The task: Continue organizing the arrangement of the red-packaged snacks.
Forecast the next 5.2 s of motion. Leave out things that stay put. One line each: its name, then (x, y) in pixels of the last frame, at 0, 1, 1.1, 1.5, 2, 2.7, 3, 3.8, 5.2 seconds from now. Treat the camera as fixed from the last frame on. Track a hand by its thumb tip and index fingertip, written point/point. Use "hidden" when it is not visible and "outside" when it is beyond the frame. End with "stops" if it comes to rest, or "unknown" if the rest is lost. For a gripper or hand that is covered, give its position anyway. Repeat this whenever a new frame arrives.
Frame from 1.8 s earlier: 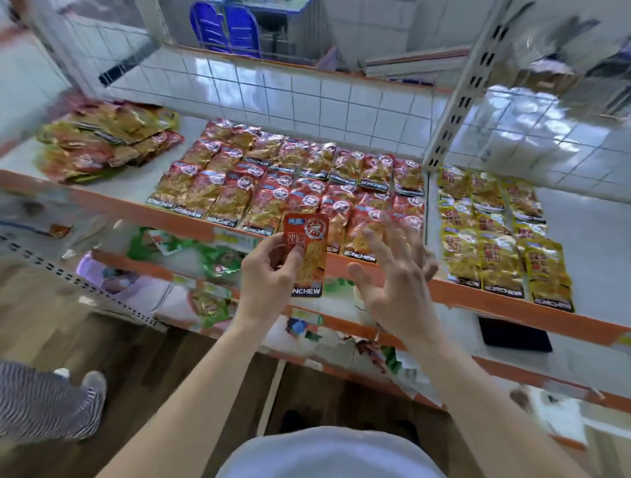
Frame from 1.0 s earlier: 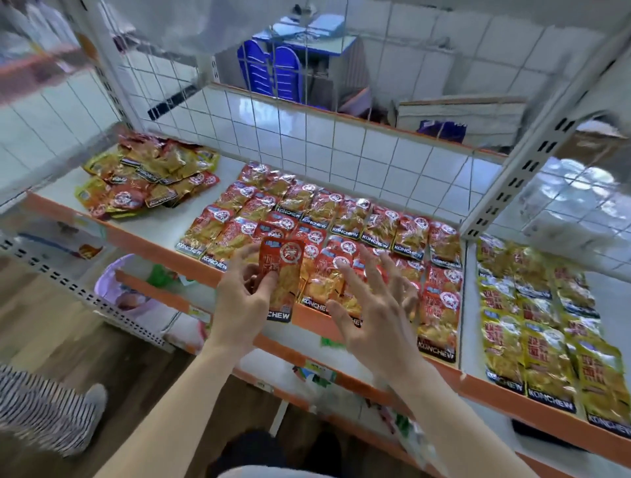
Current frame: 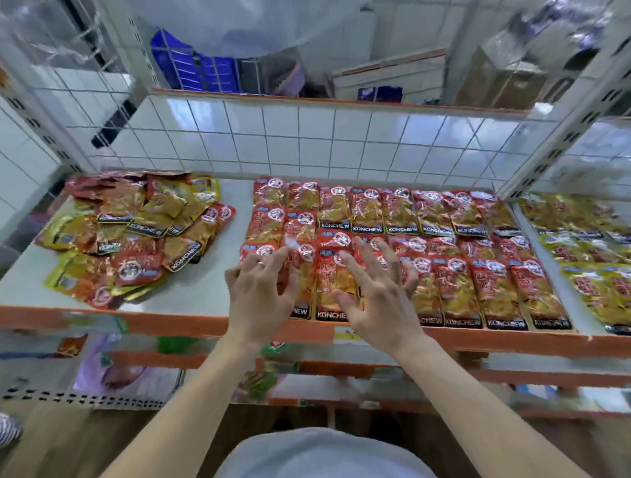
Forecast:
left hand: (294, 271)/(288, 251) (307, 297)/(304, 271) (307, 296)/(303, 270) (312, 283)/(313, 257) (500, 312)/(496, 270) outside outside outside outside
right hand: (333, 291)/(342, 255) (331, 299)/(336, 261) (331, 300)/(336, 262) (343, 287)/(356, 245) (559, 317)/(596, 267) outside outside outside outside

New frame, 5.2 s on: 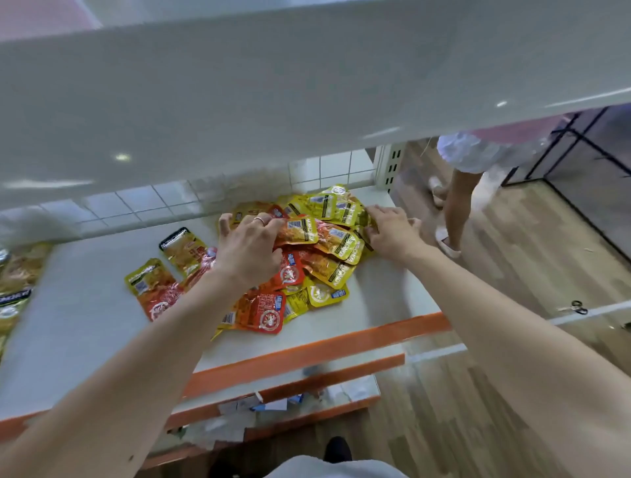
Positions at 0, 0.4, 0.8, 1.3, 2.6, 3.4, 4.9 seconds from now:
red KONCHEW snack packet: (294, 231) (290, 246) (269, 227) (240, 260) outside outside outside
yellow KONCHEW snack packet: (363, 223) (363, 223) (361, 211) (353, 224) (68, 355) outside (50, 276)
left hand: (280, 245)/(281, 217) (281, 258)/(273, 244) (255, 239)/(256, 249) (250, 264)/(248, 258) outside outside outside
right hand: (369, 227)/(365, 209) (367, 234)/(374, 231) (366, 205)/(375, 219) (366, 203)/(367, 218) (86, 343)/(79, 334) outside (63, 267)/(76, 255)

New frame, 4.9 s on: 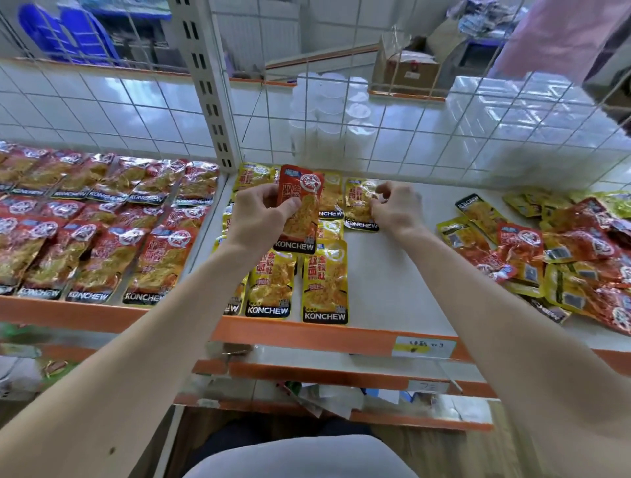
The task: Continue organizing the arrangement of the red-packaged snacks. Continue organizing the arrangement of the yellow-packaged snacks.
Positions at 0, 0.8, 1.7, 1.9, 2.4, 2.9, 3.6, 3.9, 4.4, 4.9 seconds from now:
red KONCHEW snack packet: (299, 209) (280, 209) outside outside outside outside outside outside outside outside
left hand: (301, 196)/(299, 195) (282, 196)/(282, 193) outside outside outside outside outside outside outside outside
right hand: (373, 199)/(375, 192) (347, 207)/(342, 176) (13, 299)/(10, 238) outside outside outside outside outside outside outside

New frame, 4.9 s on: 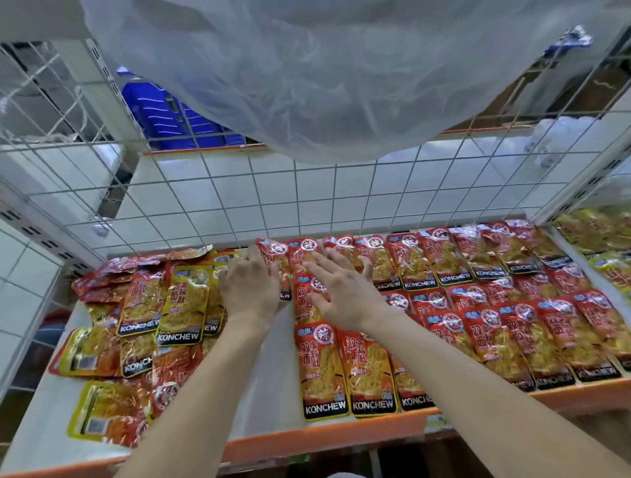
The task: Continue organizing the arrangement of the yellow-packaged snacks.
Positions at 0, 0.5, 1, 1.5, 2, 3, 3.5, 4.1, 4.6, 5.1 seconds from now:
yellow KONCHEW snack packet: (184, 304) (184, 304) (184, 304) (184, 304) (132, 300) (449, 318) outside outside outside outside
yellow KONCHEW snack packet: (219, 291) (219, 291) (219, 291) (216, 277) (200, 289) (556, 337) outside outside outside outside
left hand: (275, 263)/(255, 253) (281, 272)/(266, 265) (227, 287)/(210, 273) (190, 312)/(154, 306) (133, 318)/(116, 316) (457, 314)/(454, 310) outside outside outside outside
right hand: (307, 290)/(303, 257) (303, 294)/(299, 263) (272, 295)/(269, 262) (207, 293)/(233, 299) (200, 291)/(214, 282) (562, 334)/(567, 324) outside outside outside outside

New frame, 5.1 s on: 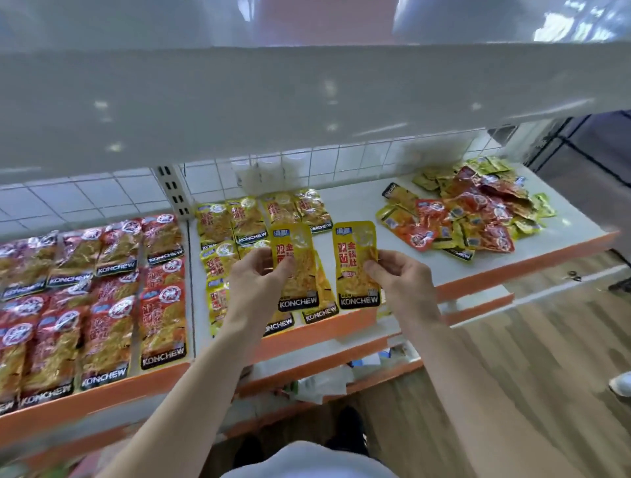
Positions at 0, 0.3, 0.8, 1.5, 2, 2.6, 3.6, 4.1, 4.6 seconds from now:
yellow KONCHEW snack packet: (294, 266) (326, 248) (328, 235) (326, 241) (323, 233) stops
yellow KONCHEW snack packet: (356, 264) (374, 252) (380, 244) (368, 255) (347, 268) (338, 278) stops
left hand: (294, 253)/(289, 253) (326, 235)/(322, 237) (332, 220)/(322, 225) (330, 229)/(307, 236) (305, 243)/(300, 243) (314, 275)/(300, 252) (320, 278)/(302, 255) (440, 275)/(417, 244) (508, 264)/(487, 234)
right hand: (365, 262)/(365, 252) (382, 250)/(380, 241) (385, 240)/(389, 231) (374, 249)/(372, 244) (353, 257)/(353, 256) (333, 257)/(330, 231) (344, 268)/(339, 235) (466, 267)/(467, 232) (528, 255)/(535, 231)

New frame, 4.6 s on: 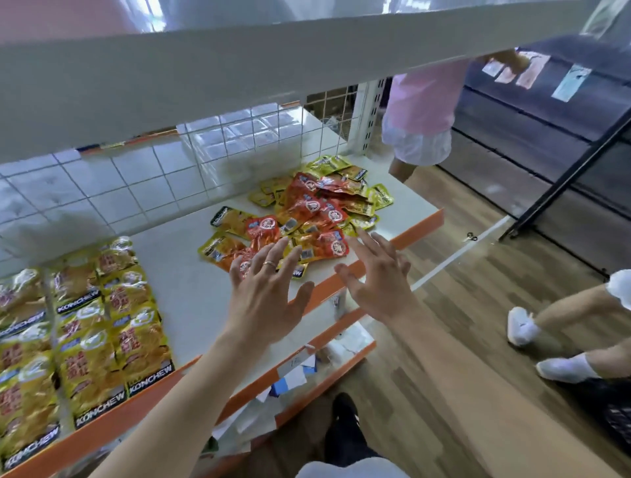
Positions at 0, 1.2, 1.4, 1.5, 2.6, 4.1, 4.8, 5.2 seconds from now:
red KONCHEW snack packet: (300, 188) (299, 188) (291, 190) (291, 189) (165, 288) outside outside outside
red KONCHEW snack packet: (339, 186) (354, 169) (368, 172) (372, 176) (246, 242) outside outside outside
left hand: (310, 282)/(297, 250) (308, 187)/(291, 183) (304, 187)/(285, 186) (305, 185)/(289, 182) (176, 260)/(164, 274) unknown
right hand: (337, 263)/(345, 234) (368, 174)/(363, 169) (382, 177)/(377, 170) (385, 183)/(378, 178) (251, 237)/(248, 231) outside outside outside

